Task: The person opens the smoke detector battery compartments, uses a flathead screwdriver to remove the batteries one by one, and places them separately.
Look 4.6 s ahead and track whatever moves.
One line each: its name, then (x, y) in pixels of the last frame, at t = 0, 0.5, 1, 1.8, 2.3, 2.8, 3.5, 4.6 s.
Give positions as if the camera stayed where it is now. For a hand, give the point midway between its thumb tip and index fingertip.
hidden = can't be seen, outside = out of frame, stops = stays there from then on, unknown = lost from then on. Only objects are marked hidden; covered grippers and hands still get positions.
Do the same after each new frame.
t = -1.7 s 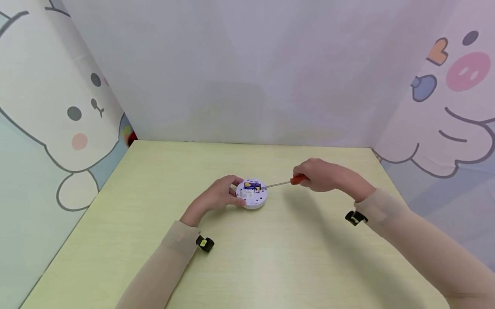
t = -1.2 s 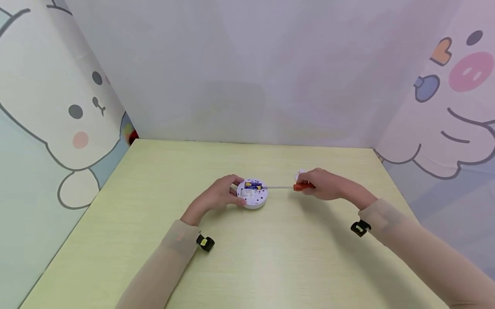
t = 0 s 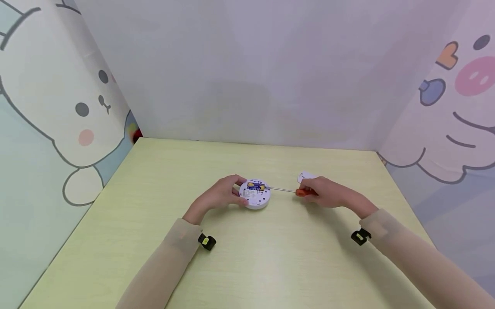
orange-handled screwdriver: (299, 192) (303, 186) (301, 170) (297, 172) stops
right hand: (306, 200) (310, 192) (308, 177) (302, 178) stops

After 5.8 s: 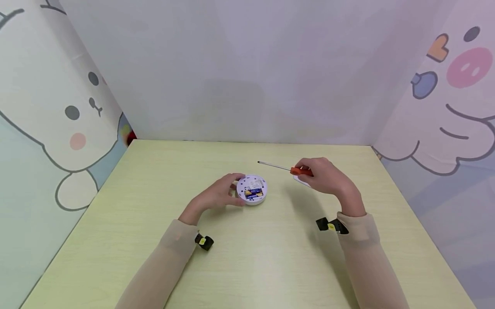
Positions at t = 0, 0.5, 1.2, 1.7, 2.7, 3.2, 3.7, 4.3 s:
orange-handled screwdriver: (293, 171) (297, 175) (295, 179) (292, 181) (282, 180) (289, 182) (295, 184) (297, 190)
right hand: (298, 176) (303, 181) (304, 184) (303, 185) (297, 181) (301, 186) (302, 189) (306, 196)

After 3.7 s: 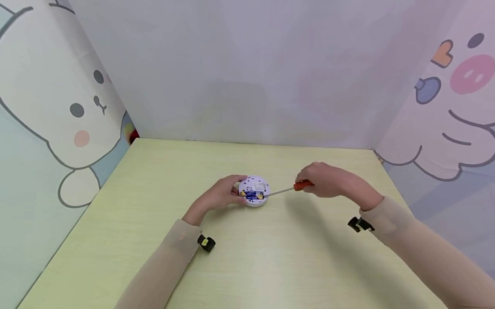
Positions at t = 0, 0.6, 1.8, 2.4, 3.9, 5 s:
orange-handled screwdriver: (297, 186) (298, 191) (296, 195) (309, 179) (318, 164) (315, 168)
right hand: (304, 191) (308, 198) (305, 205) (315, 186) (324, 167) (288, 170)

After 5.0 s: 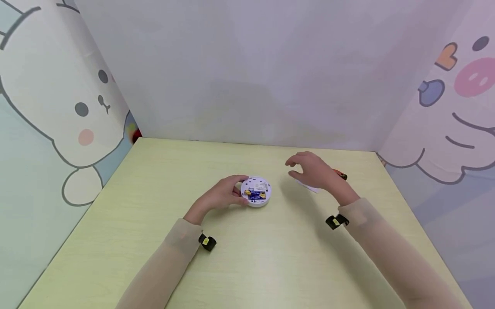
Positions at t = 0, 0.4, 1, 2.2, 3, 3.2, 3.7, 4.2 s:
blue and gold battery: (258, 197) (258, 197) (257, 197) (260, 197) (273, 190) (283, 186) (305, 183) (330, 180)
right hand: (290, 171) (266, 189) (258, 199) (261, 198) (276, 193) (286, 191) (311, 186) (336, 183)

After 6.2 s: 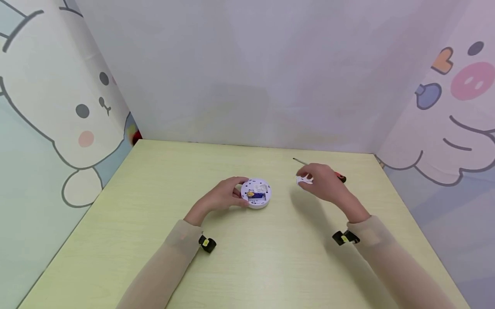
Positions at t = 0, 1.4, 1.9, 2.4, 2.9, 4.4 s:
blue and gold battery: (256, 195) (255, 194) (256, 194) (257, 192) (282, 180) (332, 188)
right hand: (300, 181) (253, 197) (253, 197) (255, 195) (282, 184) (336, 189)

